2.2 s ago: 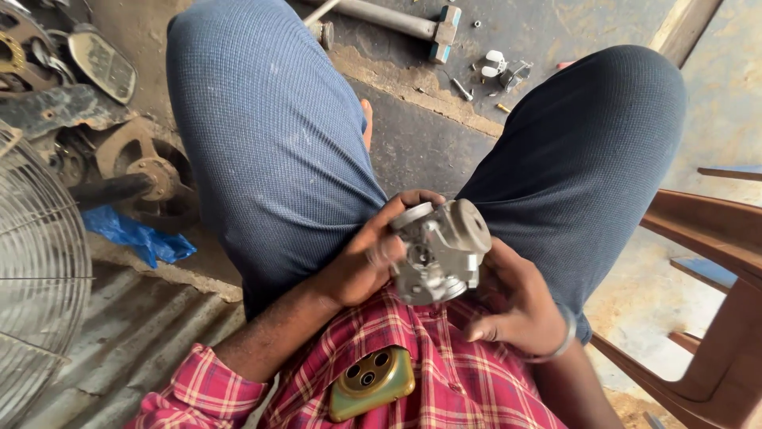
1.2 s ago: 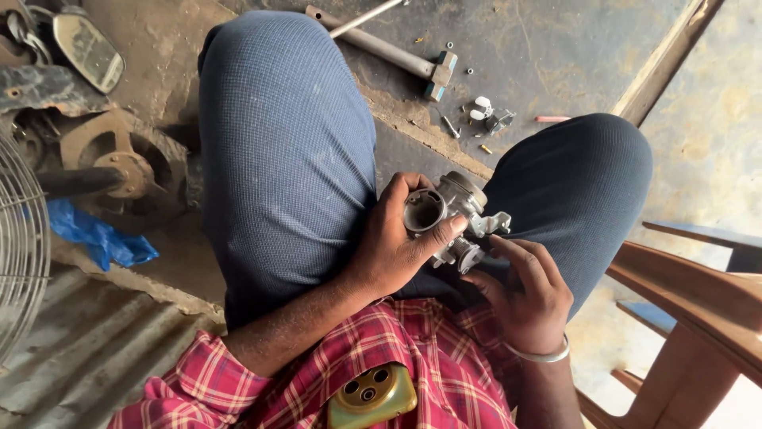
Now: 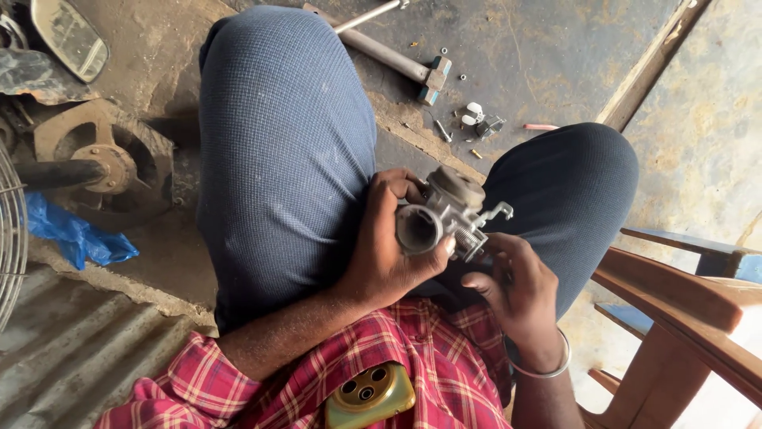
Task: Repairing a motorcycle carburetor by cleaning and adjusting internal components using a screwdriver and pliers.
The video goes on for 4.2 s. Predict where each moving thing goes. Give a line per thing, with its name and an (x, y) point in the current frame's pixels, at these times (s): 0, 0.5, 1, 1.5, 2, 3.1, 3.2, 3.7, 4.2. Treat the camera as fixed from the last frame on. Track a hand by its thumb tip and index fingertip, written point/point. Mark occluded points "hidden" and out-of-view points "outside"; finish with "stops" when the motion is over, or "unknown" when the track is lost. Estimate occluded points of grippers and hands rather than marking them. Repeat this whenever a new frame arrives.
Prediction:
silver metal carburetor: (445, 217) (472, 230) (471, 235) (466, 251) (451, 233) (466, 192) (469, 159) (463, 127) (336, 34)
left hand: (451, 245)/(421, 195) (464, 284)/(456, 168) (479, 286)/(469, 205) (475, 305)/(464, 215) (460, 279)/(452, 198) (449, 205)/(457, 149) (453, 157)/(472, 128) (453, 120)/(481, 120) (293, 29)/(372, 28)
right hand: (463, 280)/(494, 238) (504, 260)/(536, 219) (495, 270)/(528, 244) (522, 252)/(486, 232) (472, 263)/(509, 223) (556, 201)/(548, 181) (550, 189)/(540, 169) (530, 168)/(524, 154) (548, 110)/(562, 111)

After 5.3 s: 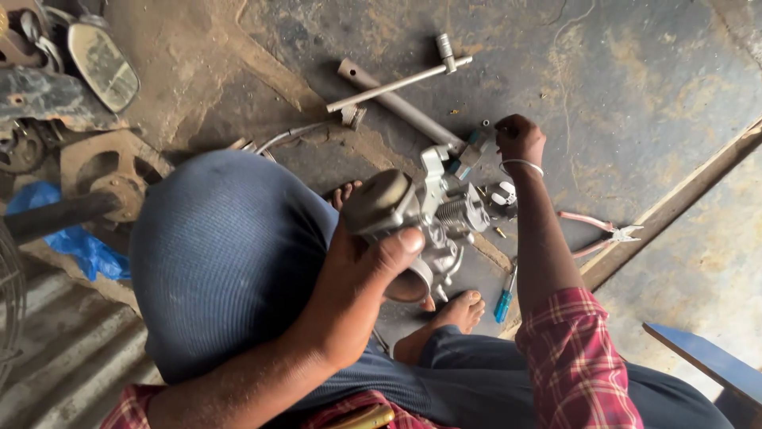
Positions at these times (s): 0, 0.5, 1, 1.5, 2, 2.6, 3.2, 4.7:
silver metal carburetor: (414, 226) (441, 250) (460, 277) (485, 322) (484, 320) (481, 314) (477, 312) (487, 321)
left hand: (409, 238)/(406, 200) (449, 275)/(440, 229) (469, 308)/(455, 244) (486, 359)/(486, 276) (490, 356)/(486, 280) (487, 351)/(483, 273) (484, 348)/(479, 270) (494, 370)/(484, 281)
right hand: (499, 131)/(498, 125) (485, 124)/(494, 119) (538, 236)/(544, 245) (545, 348)/(541, 337) (550, 341)/(547, 326) (531, 343)/(543, 333) (606, 339)/(600, 313) (536, 359)/(542, 350)

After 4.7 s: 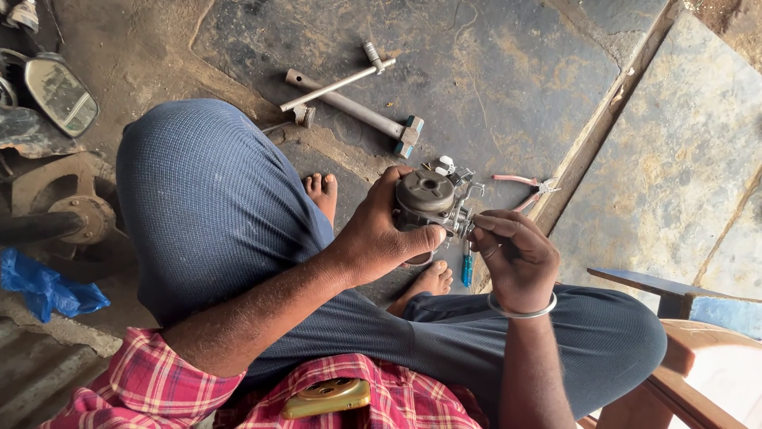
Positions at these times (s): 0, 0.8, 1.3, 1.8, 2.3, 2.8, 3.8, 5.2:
silver metal carburetor: (432, 205) (436, 205) (432, 203) (432, 204) (432, 202) (441, 216) (412, 190) (411, 154)
pink-handled pliers: (532, 189) (532, 189) (532, 189) (532, 189) (532, 189) (532, 189) (537, 181) (501, 221)
left hand: (444, 236)/(424, 181) (441, 240)/(420, 176) (440, 237)/(418, 173) (441, 239)/(420, 173) (437, 234)/(417, 175) (443, 250)/(431, 166) (421, 209)/(409, 169) (421, 171)/(397, 110)
right hand: (477, 231)/(479, 220) (467, 227)/(474, 221) (467, 227)/(476, 217) (466, 227)/(475, 217) (470, 215)/(467, 222) (463, 213)/(463, 210) (522, 188)/(517, 192) (494, 226)/(499, 205)

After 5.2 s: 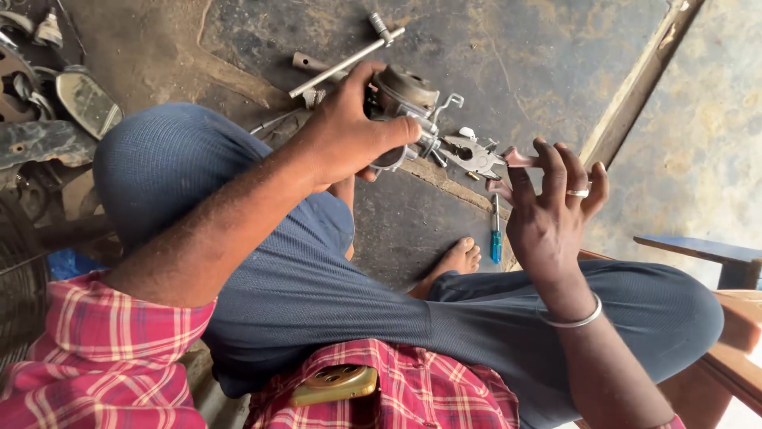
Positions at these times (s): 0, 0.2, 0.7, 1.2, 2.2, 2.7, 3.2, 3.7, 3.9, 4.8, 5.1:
silver metal carburetor: (405, 113) (405, 113) (417, 124) (425, 122) (411, 120) (410, 113) (404, 115) (392, 121) (389, 121) (359, 151) (375, 148)
pink-handled pliers: (486, 162) (481, 164) (473, 190) (493, 197) (460, 197) (480, 197) (478, 184) (467, 184) (464, 183) (444, 203) (443, 220)
left hand: (414, 128)/(387, 69) (416, 131)/(390, 74) (418, 169)/(417, 78) (417, 176)/(440, 80) (413, 159)/(410, 75) (408, 178)/(420, 69) (413, 145)/(403, 67) (404, 124)/(382, 91) (402, 122)/(381, 94) (381, 118)/(357, 162) (391, 136)/(357, 123)
right hand: (507, 182)/(511, 158) (504, 186)/(505, 159) (487, 222)/(475, 203) (500, 259)/(473, 216) (476, 235)/(461, 215) (484, 255)/(467, 228) (481, 210)/(490, 184) (482, 205)/(487, 178) (473, 207)/(484, 180) (445, 211)/(451, 183) (450, 237)/(438, 221)

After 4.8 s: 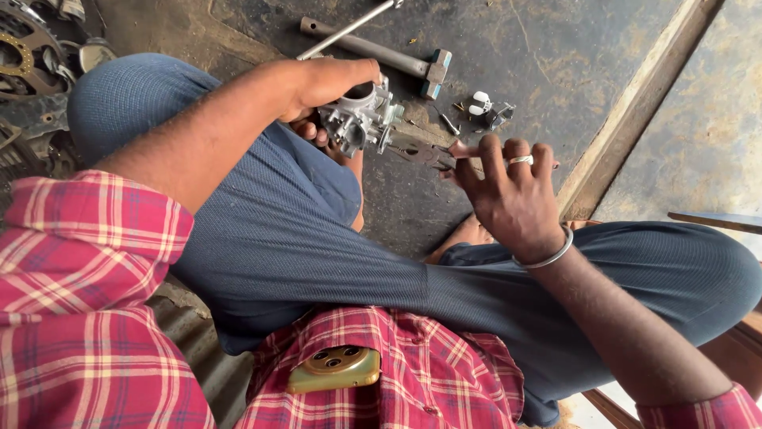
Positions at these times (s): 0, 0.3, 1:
silver metal carburetor: (360, 114) (379, 113) (382, 108)
pink-handled pliers: (441, 160) (441, 180) (440, 165)
left hand: (381, 78)/(359, 127) (394, 98)/(361, 89) (399, 104)/(361, 83)
right hand: (452, 177)/(458, 146) (458, 206)/(446, 188) (443, 187)/(469, 157)

